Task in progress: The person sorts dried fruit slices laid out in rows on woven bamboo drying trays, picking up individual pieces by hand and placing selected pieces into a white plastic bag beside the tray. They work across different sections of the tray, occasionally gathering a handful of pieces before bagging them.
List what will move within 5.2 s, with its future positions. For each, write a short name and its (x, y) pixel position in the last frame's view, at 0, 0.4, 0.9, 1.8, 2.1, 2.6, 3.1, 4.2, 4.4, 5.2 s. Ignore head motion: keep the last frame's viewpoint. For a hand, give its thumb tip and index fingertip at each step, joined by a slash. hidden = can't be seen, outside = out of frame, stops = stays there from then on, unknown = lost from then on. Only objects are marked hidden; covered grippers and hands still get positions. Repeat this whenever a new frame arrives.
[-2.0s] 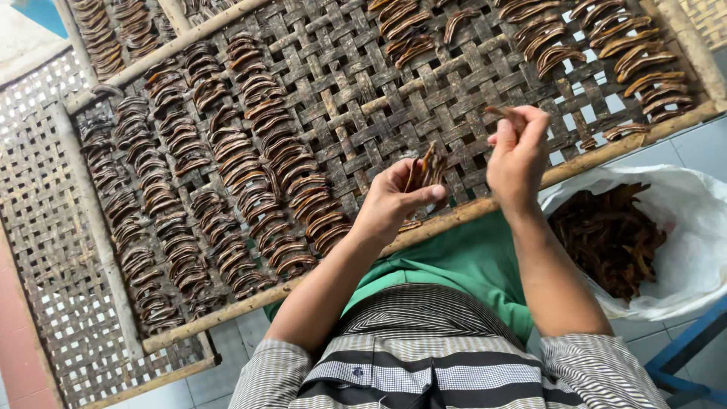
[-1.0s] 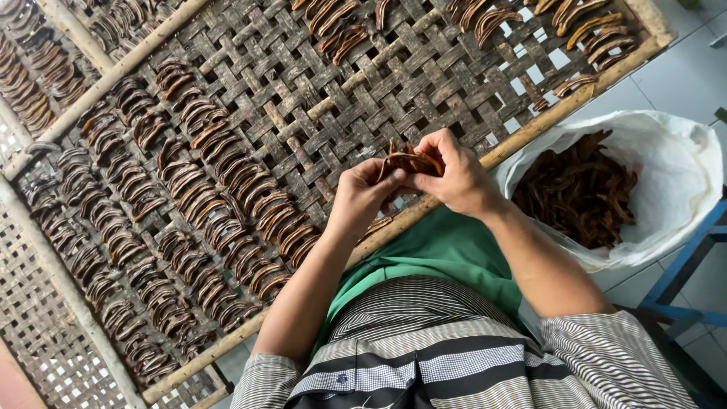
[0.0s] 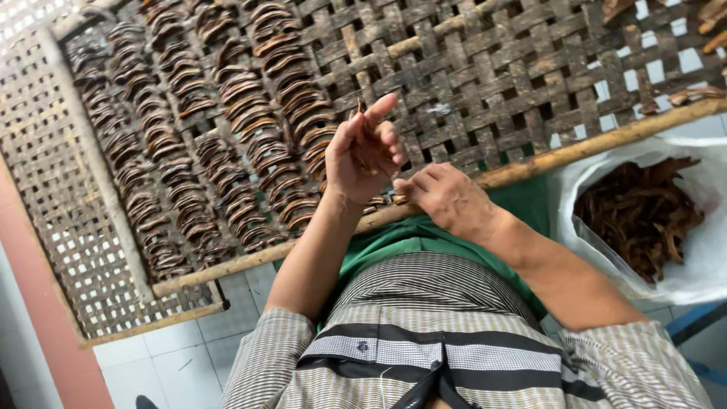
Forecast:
handful of dried fruit slices: (370, 148) (353, 147) (361, 157) (361, 137) (362, 132) (370, 143) (367, 147) (370, 157) (369, 159) (373, 165)
left hand: (354, 117)/(388, 101) (332, 130)/(371, 91) (341, 143)/(381, 102) (350, 137)/(380, 105) (352, 140)/(388, 112) (341, 144)/(374, 113) (355, 132)/(380, 112) (358, 143)/(381, 126) (361, 146)/(380, 128) (364, 152)/(383, 134)
right hand: (418, 201)/(399, 183) (424, 196)/(408, 190) (437, 133)/(438, 113) (362, 144)/(364, 113) (360, 165)/(358, 145) (420, 155)/(424, 157) (656, 139)/(641, 130) (696, 98)/(706, 93) (706, 85)/(702, 77) outside

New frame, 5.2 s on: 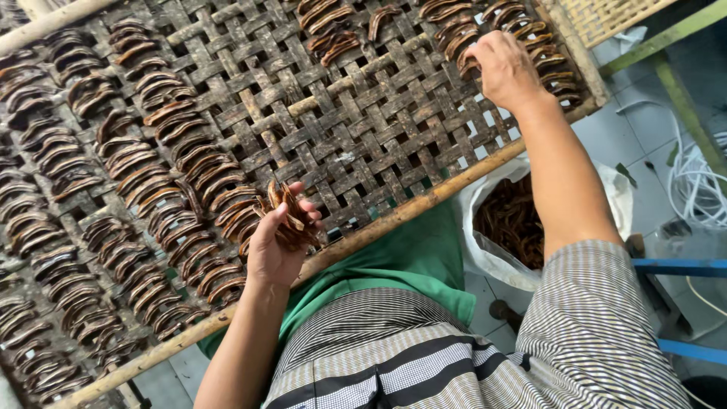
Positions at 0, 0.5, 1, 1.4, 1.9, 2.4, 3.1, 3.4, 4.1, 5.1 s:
handful of dried fruit slices: (292, 218) (285, 219) (356, 141) (291, 144) (267, 206) (275, 208) (318, 159) (343, 165) (390, 163) hidden
small stack of dried fruit slices: (458, 40) (458, 40) (458, 40) (458, 40) (453, 34) (472, 14) (425, 113) (369, 160) hidden hidden
left hand: (280, 208)/(297, 187) (278, 207)/(293, 187) (385, 153)/(373, 136) (305, 147)/(304, 137) (284, 203)/(281, 197) (291, 201)/(286, 195) (345, 158)/(336, 158) (363, 175)/(355, 165) (394, 162)/(390, 147) (400, 170)/(405, 162)
right hand: (484, 57)/(472, 55) (480, 75)/(484, 66) (393, 149)/(377, 151) (428, 127)/(421, 127) (460, 32)/(460, 22) (484, 8)/outside (423, 108)/(419, 111) (362, 163)/(360, 160) (409, 181)/(410, 151) (555, 101)/(546, 98)

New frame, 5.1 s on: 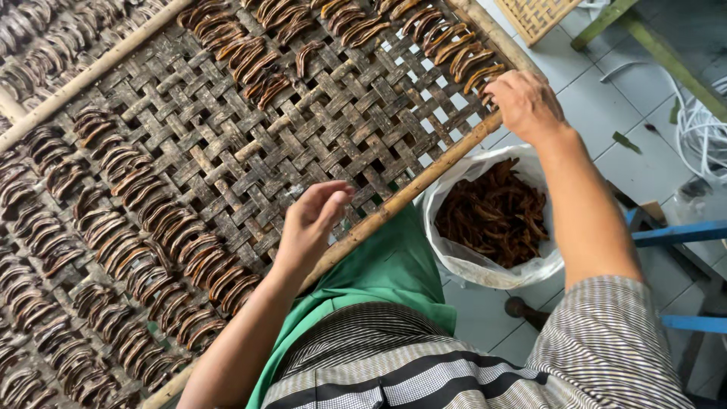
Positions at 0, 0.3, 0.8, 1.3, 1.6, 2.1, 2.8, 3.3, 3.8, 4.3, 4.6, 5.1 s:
bunch of curved dried fruit slices: (477, 70) (477, 70) (477, 76) (486, 92) (490, 85) (499, 98) (440, 51) (436, 50) (441, 47) (510, 48) (424, 131) (514, 161)
left hand: (340, 195)/(348, 185) (316, 196)/(325, 190) (309, 196)/(319, 193) (317, 192)/(328, 191) (310, 195)/(322, 194) (298, 199)/(310, 197) (269, 216)/(280, 212) (259, 218)/(270, 214) (247, 217)/(258, 212) (315, 174)/(316, 160) (413, 135)/(412, 119) (418, 167)/(419, 168)
right hand: (498, 94)/(489, 92) (505, 79)/(505, 75) (487, 78)/(488, 73) (491, 95)/(486, 86) (500, 95)/(492, 80) (509, 102)/(504, 90) (447, 43)/(435, 35) (439, 51)/(432, 37) (448, 45)/(443, 37) (518, 42)/(525, 37) (436, 117)/(435, 106) (505, 165)/(514, 151)

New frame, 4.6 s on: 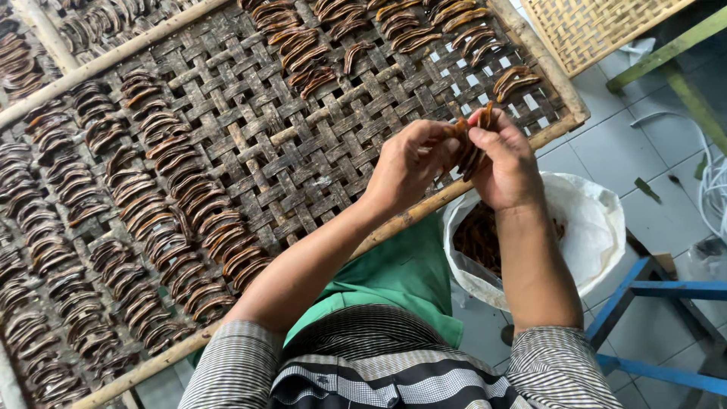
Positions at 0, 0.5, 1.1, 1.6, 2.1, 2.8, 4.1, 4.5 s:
bunch of curved dried fruit slices: (474, 142) (544, 186) hidden hidden hidden hidden hidden hidden
bundle of brown dried fruit slices: (515, 82) (515, 82) (515, 82) (515, 82) (515, 82) (505, 90) (359, 165) (316, 176)
left hand: (454, 145)/(454, 129) (454, 178)/(453, 178) (509, 232)/(529, 218) (490, 224)/(490, 217) (482, 221)/(494, 205) (369, 191)/(370, 175) (375, 174)/(364, 174) (332, 177)/(331, 179)
right hand: (478, 131)/(479, 121) (534, 190)/(545, 178) (481, 266)/(480, 247) (508, 265)/(510, 250) (476, 237)/(473, 235) (515, 79)/(499, 79) (493, 53)/(483, 41) (492, 57)/(480, 57)

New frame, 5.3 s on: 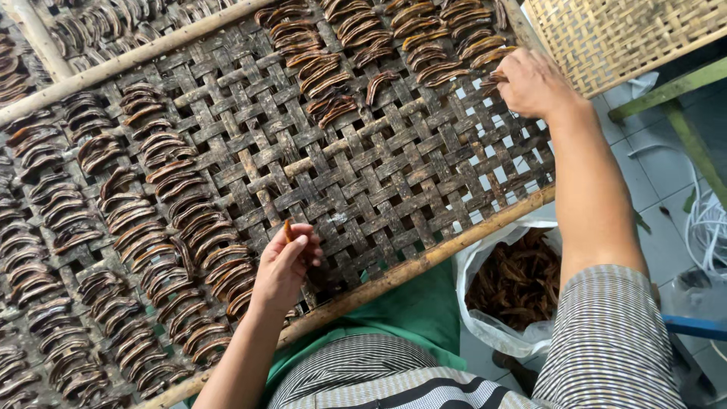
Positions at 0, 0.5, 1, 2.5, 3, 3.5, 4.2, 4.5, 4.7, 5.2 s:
bundle of brown dried fruit slices: (293, 239) (298, 238) (280, 246) (274, 248) (260, 251) (226, 264) (302, 241) (318, 239) (349, 230) (372, 245)
left hand: (301, 238)/(308, 229) (308, 239)/(314, 231) (293, 246)/(298, 238) (262, 232)/(267, 227) (270, 232)/(268, 227) (223, 234)/(232, 238) (275, 230)/(289, 218) (304, 234)/(307, 217) (286, 232)/(288, 217) (331, 239)/(336, 218)
right hand: (503, 80)/(506, 70) (486, 45)/(484, 34) (482, 67)/(486, 43) (313, 210)/(308, 212) (296, 221)/(293, 218) (313, 212)/(309, 205) (323, 223)/(331, 204) (327, 224)/(327, 212) (351, 211)/(348, 202) (376, 230)/(370, 219)

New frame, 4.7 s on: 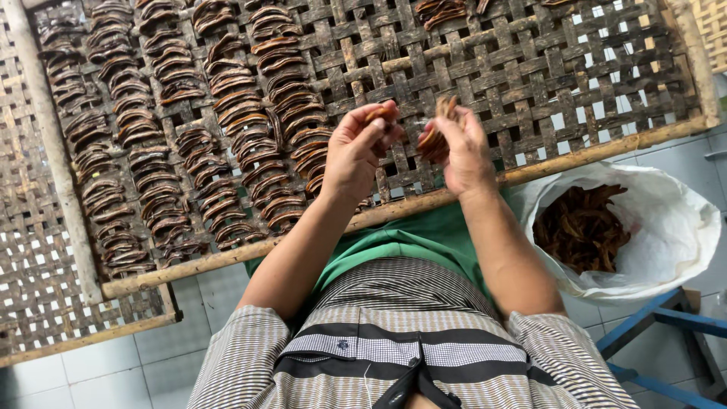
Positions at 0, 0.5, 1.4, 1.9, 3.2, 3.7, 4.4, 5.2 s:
bundle of brown dried fruit slices: (438, 131) (456, 145) hidden hidden hidden hidden hidden hidden
left hand: (378, 121)/(381, 108) (424, 130)/(430, 114) (477, 171)/(482, 167) (414, 79)/(397, 38) (409, 61)/(374, 19) (409, 61)/(375, 18) (411, 62)/(377, 18) (408, 61)/(380, 22)
right hand: (440, 117)/(436, 111) (466, 135)/(458, 127) (522, 221)/(533, 203) (572, 129)/(574, 123) (546, 3)/outside outside outside outside

